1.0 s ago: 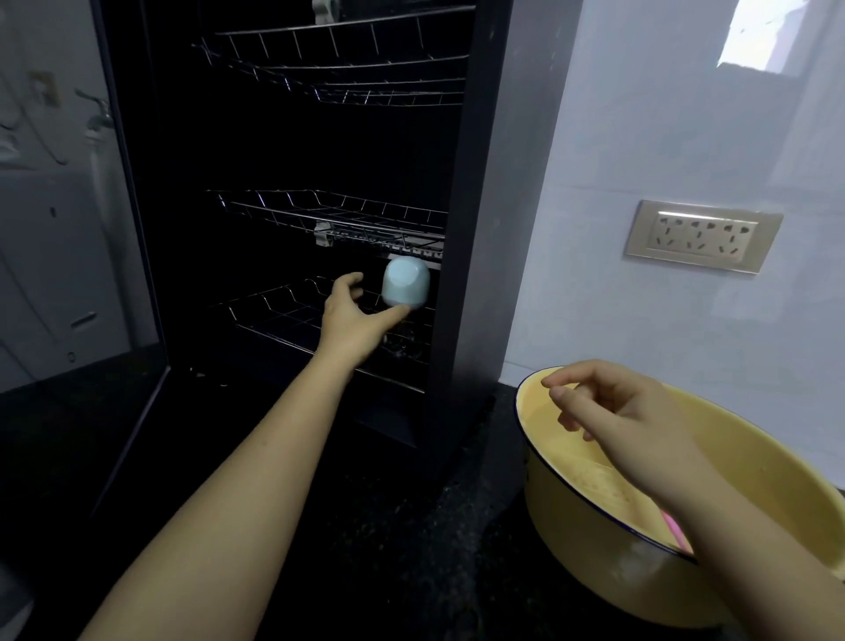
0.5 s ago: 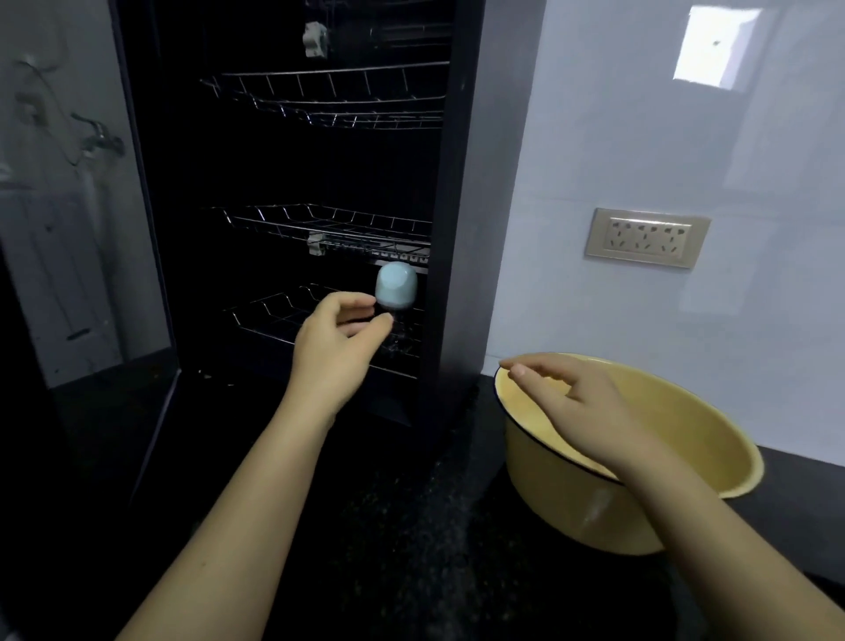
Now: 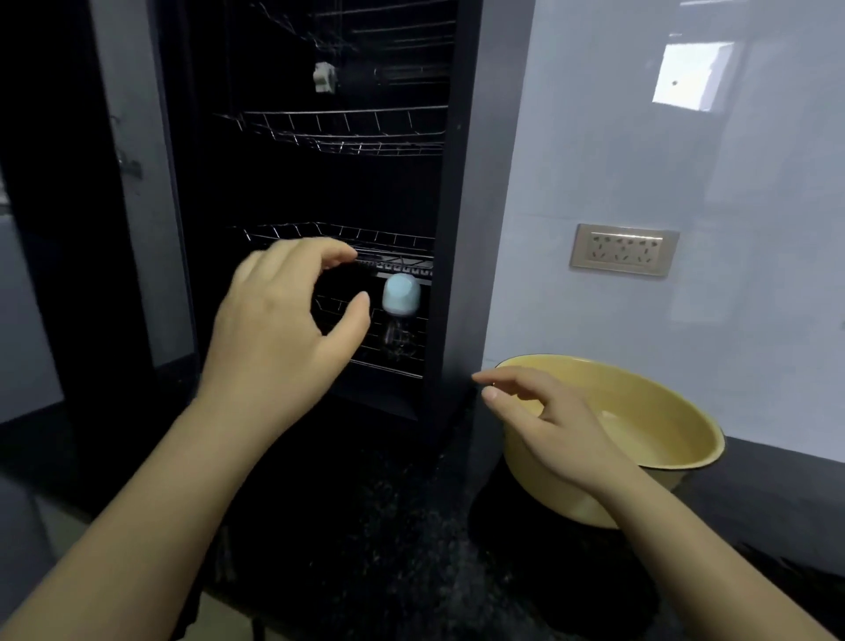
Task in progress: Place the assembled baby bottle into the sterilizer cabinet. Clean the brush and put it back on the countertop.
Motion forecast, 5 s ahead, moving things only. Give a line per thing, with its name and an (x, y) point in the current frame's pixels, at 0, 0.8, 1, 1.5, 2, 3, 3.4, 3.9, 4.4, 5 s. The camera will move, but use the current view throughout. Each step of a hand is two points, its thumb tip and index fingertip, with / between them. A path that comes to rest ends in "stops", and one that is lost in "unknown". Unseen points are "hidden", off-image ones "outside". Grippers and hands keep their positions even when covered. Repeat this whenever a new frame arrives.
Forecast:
black glass sterilizer cabinet door: (112, 251) (164, 214) (231, 217) (282, 207) (302, 212) (361, 237) stops
pink-handled sponge bottle brush: (582, 422) (582, 422) (582, 422) (582, 422) (582, 422) (591, 433) (608, 360) (600, 310) (606, 301) (587, 317)
left hand: (364, 289)/(355, 250) (208, 239)/(232, 210) (232, 241)/(258, 194) (385, 249)/(363, 151) (447, 247)/(444, 175) (551, 397)/(563, 382) (604, 382)/(606, 374) (602, 313)/(600, 319) (610, 301)/(605, 311) (593, 319)/(591, 333)
right hand: (484, 391)/(469, 381) (427, 400)/(413, 385) (437, 399)/(423, 384) (488, 394)/(476, 375) (539, 411)/(530, 394) (595, 449)/(568, 434) (611, 352)/(600, 360) (611, 346)/(581, 354) (591, 333)/(592, 357) (575, 354)/(576, 364)

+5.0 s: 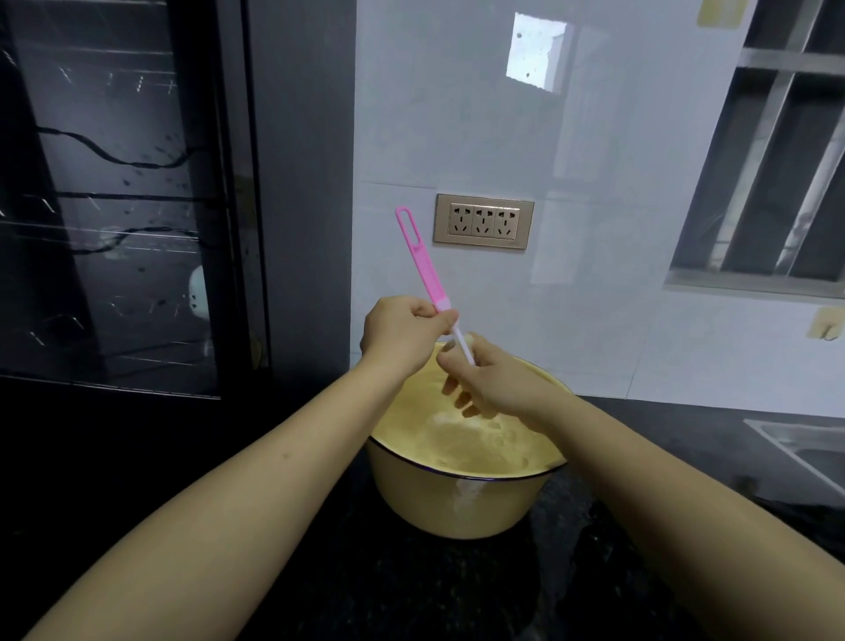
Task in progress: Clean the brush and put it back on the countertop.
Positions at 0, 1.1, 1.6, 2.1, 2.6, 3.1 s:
pink-handled sponge bottle brush: (444, 307) (445, 309) (491, 352) (565, 450) (615, 512) (647, 633)
left hand: (454, 306)/(453, 322) (462, 310)/(447, 329) (486, 357)/(489, 354) (509, 418)/(528, 427) (518, 458)/(522, 437) (356, 489)/(373, 494)
right hand: (437, 349)/(440, 359) (442, 352)/(468, 371) (468, 357)/(465, 364) (469, 312)/(473, 361) (549, 375)/(556, 381) (594, 486)/(595, 495)

